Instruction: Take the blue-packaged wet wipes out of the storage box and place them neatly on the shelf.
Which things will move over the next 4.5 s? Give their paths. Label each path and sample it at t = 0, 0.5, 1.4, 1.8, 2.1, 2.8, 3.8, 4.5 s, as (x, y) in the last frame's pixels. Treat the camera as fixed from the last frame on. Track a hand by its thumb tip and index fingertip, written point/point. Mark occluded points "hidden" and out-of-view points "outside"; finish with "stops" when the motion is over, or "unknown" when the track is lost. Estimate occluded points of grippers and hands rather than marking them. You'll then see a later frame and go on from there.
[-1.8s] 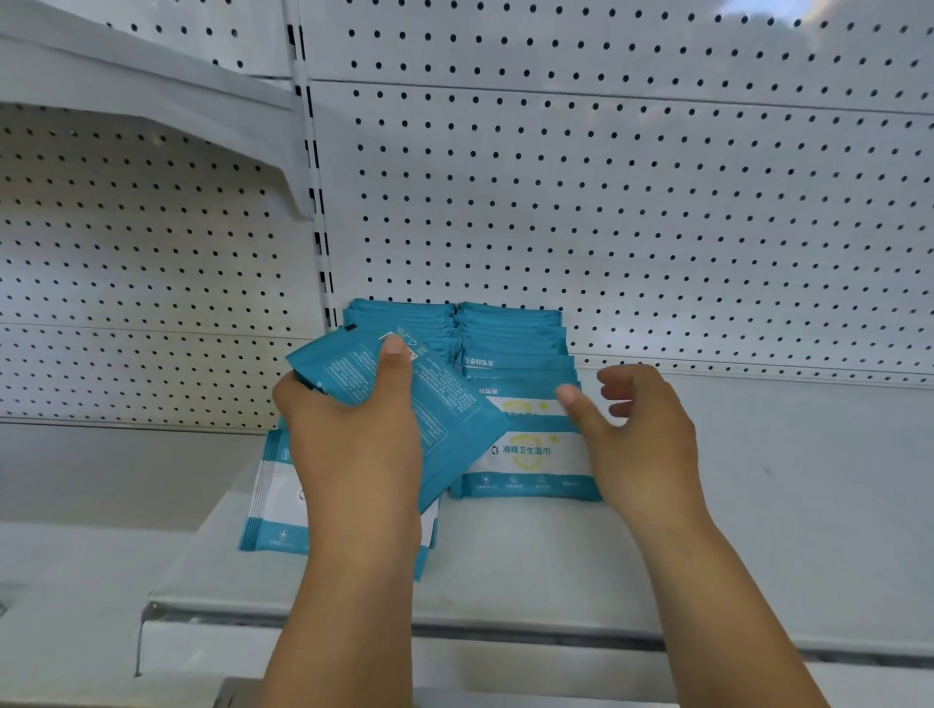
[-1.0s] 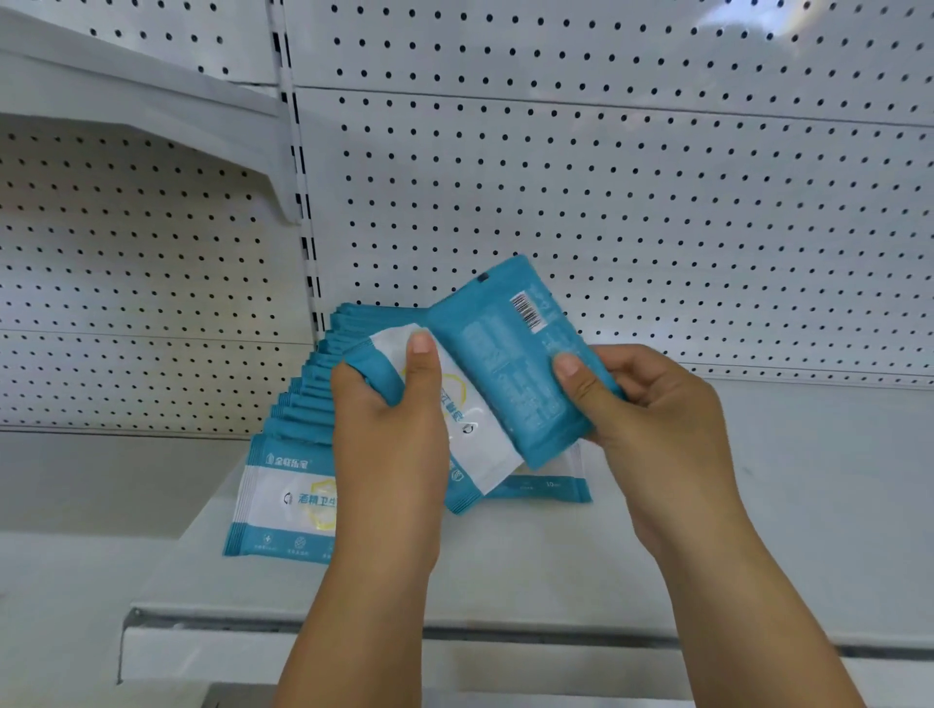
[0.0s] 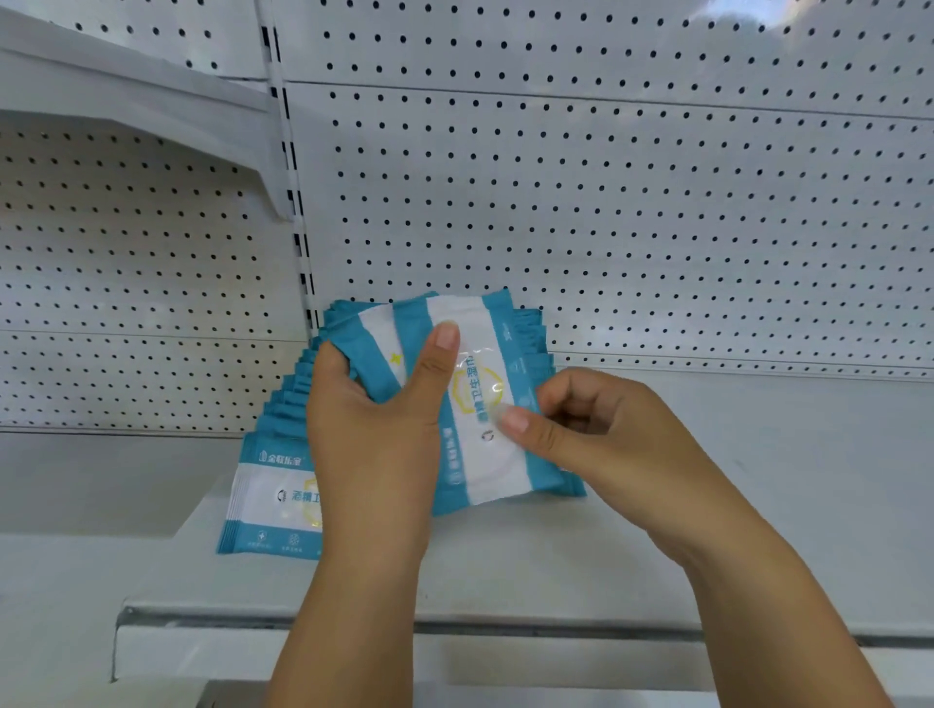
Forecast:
teal and white wet wipes pack: (482, 397) (561, 357) (505, 473) (497, 423) (510, 415) hidden hidden hidden
teal and white wet wipes pack: (379, 358) (480, 442) (362, 396) (316, 389) (334, 378) (482, 379) (488, 425) (482, 464)
left hand: (452, 330)/(417, 324) (513, 372)/(462, 343) (429, 361)/(357, 351) (408, 356)/(340, 344) (410, 341)/(358, 332) (501, 367)/(496, 346) (473, 424)/(426, 380) (483, 416)/(456, 375)
right hand: (509, 410)/(525, 426) (579, 352)/(563, 338) (503, 504)/(523, 428) (493, 446)/(503, 379) (489, 443)/(510, 374) (553, 400)/(538, 389) (517, 413)/(557, 375) (558, 401)/(584, 366)

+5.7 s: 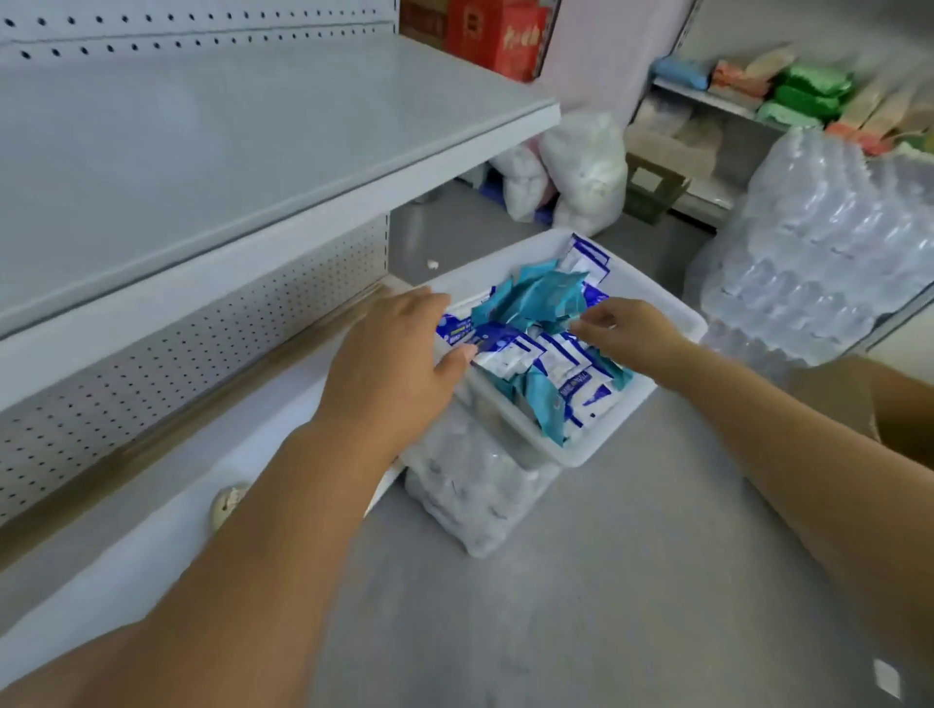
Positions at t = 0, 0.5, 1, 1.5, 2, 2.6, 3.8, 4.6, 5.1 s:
teal and white wet wipes pack: hidden hidden (551, 296) (583, 295) (356, 308) hidden outside outside outside
left hand: (464, 341)/(441, 299) (483, 354)/(429, 301) (485, 356)/(434, 316) (480, 332)/(438, 318) (322, 270)/(326, 261) unknown
right hand: (570, 327)/(584, 334) (550, 279)/(580, 291) (543, 291)/(569, 304) (584, 296)/(588, 305) (362, 320)/(343, 296) unknown

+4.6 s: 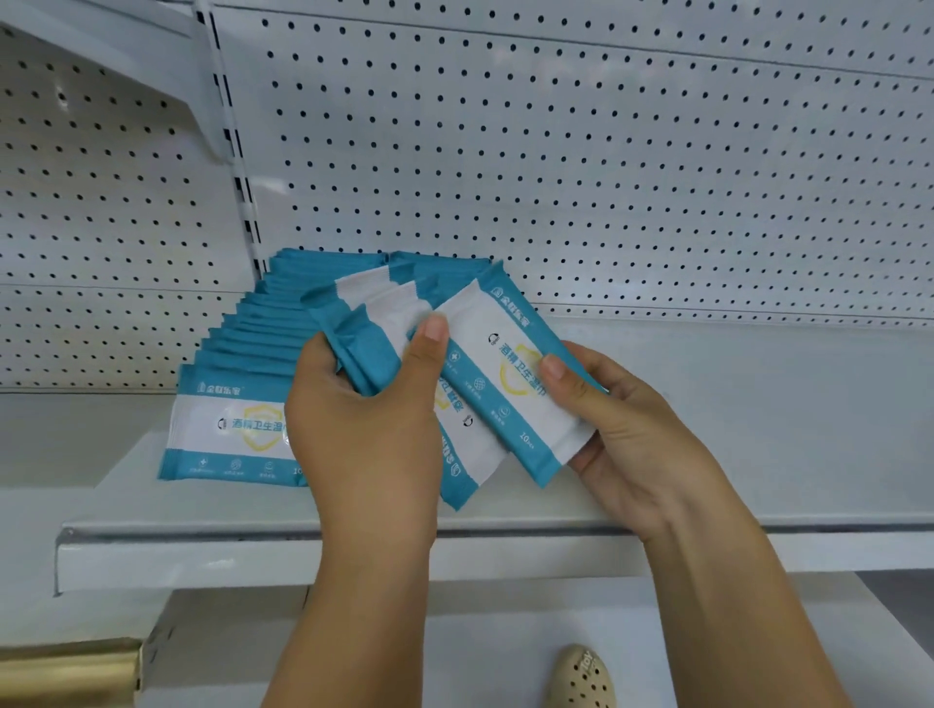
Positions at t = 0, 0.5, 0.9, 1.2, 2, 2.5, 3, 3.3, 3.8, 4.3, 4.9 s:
teal and white wet wipes pack: (514, 371) (487, 384) (466, 376) (462, 378) (443, 387) (426, 396) (426, 396) (426, 396) hidden hidden hidden
teal and white wet wipes pack: (445, 416) (377, 397) (369, 401) (373, 403) (406, 367) (438, 336) (520, 345) (463, 360) (447, 398) (447, 391) (463, 392)
teal and white wet wipes pack: (355, 289) (276, 313) (268, 314) (274, 316) (305, 327) (315, 348) (297, 375) (288, 385) (286, 385) (307, 387) (359, 381)
left hand: (436, 318)/(402, 317) (333, 323)/(324, 347) (333, 326)/(319, 344) (341, 327)/(327, 348) (380, 324)/(339, 316) (383, 321)/(332, 308) (303, 336)/(254, 334) (289, 342)/(244, 344) (282, 345)/(239, 342) (297, 346)/(260, 346) (360, 331)/(345, 319)
right hand: (547, 365)/(534, 346) (487, 358)/(506, 350) (445, 362)/(503, 333) (456, 398)/(514, 333) (461, 344)/(495, 324) (526, 301)/(522, 308) (505, 337)/(516, 322) (460, 353)/(463, 338) (439, 367)/(456, 326) (441, 422)/(466, 336) (444, 324)/(447, 309)

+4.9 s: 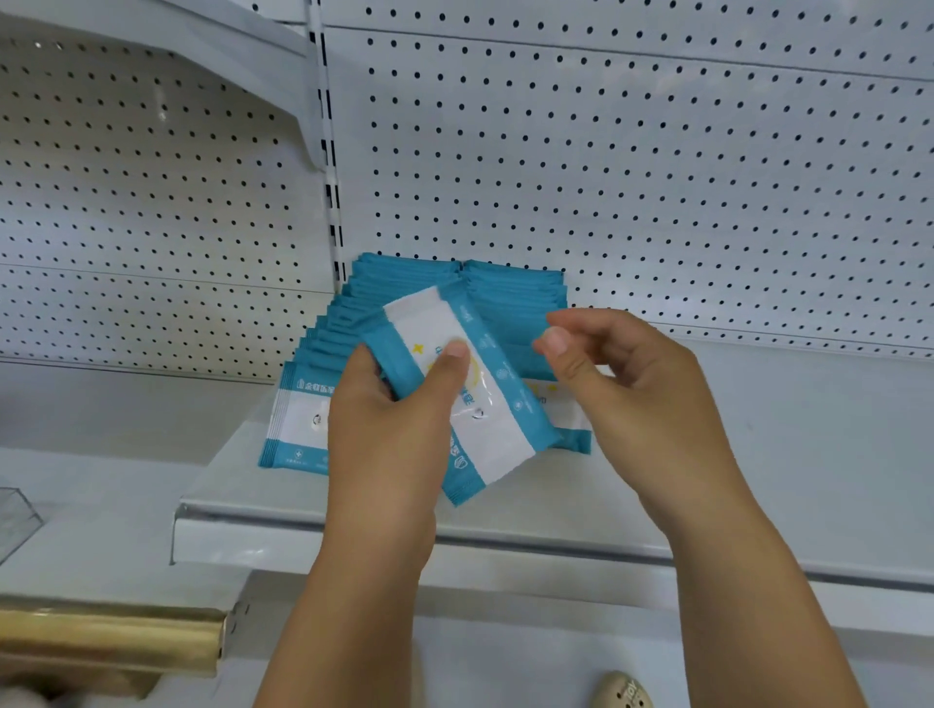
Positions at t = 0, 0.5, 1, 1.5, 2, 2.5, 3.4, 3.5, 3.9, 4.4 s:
teal and white wet wipes pack: (460, 391) (563, 364) (560, 424) (524, 406) (562, 415) stops
left hand: (459, 342)/(444, 329) (500, 384)/(481, 344) (499, 370)/(493, 349) (469, 393)/(429, 348) (466, 383)/(435, 356) (841, 526)/(799, 469) outside outside outside outside
right hand: (544, 341)/(544, 325) (608, 364)/(598, 352) (558, 438)/(566, 410) (528, 415)/(546, 365) (578, 398)/(603, 343) outside outside outside outside outside

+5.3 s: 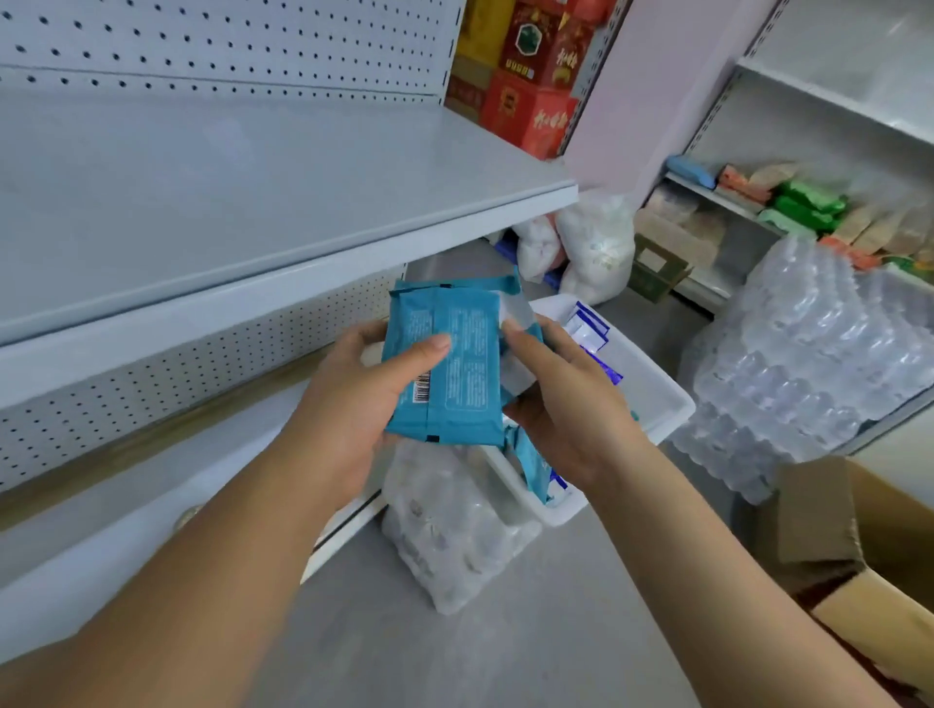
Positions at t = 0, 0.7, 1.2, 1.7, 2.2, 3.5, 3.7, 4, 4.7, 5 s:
teal and white wet wipes pack: (511, 304) outside hidden hidden hidden hidden hidden hidden hidden hidden
teal and white wet wipes pack: (447, 365) outside hidden hidden hidden hidden hidden hidden hidden hidden
teal and white wet wipes pack: (445, 285) outside hidden hidden hidden hidden hidden hidden hidden hidden
right hand: (505, 326)/(489, 319) outside outside outside unknown

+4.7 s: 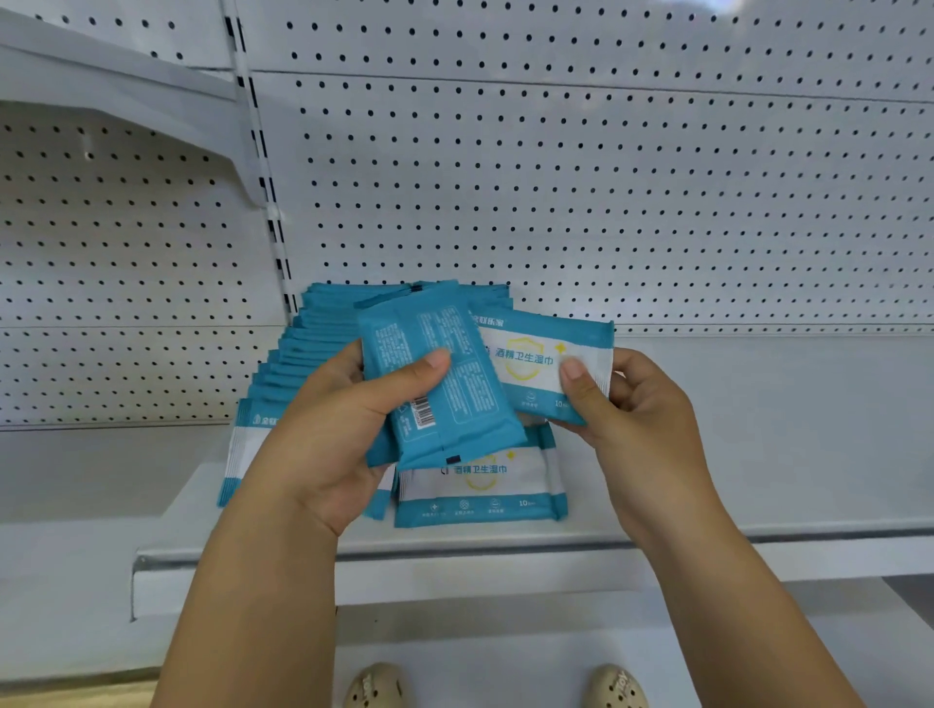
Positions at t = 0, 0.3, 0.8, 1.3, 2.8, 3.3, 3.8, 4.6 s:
teal and white wet wipes pack: (537, 362) (542, 385) (481, 496) (492, 489) (472, 450) (470, 447) (493, 476) (493, 476)
teal and white wet wipes pack: (441, 377) (418, 375) (371, 375) (358, 371) (409, 366) (407, 364) (501, 373) (567, 353)
teal and white wet wipes pack: (379, 442) (366, 440) (341, 440) (332, 438) (380, 433) (379, 431) (460, 442) (488, 338)
left hand: (445, 362)/(440, 333) (426, 350)/(420, 326) (381, 344)/(368, 331) (369, 342)/(356, 332) (417, 336)/(405, 324) (415, 337)/(403, 326) (507, 339)/(491, 328) (532, 338)/(527, 313)
right hand: (568, 363)/(567, 358) (542, 384)/(556, 354) (483, 511)/(494, 430) (491, 505)/(527, 451) (461, 454)/(510, 366) (466, 472)/(513, 368) (524, 392)/(539, 351) (609, 358)/(616, 328)

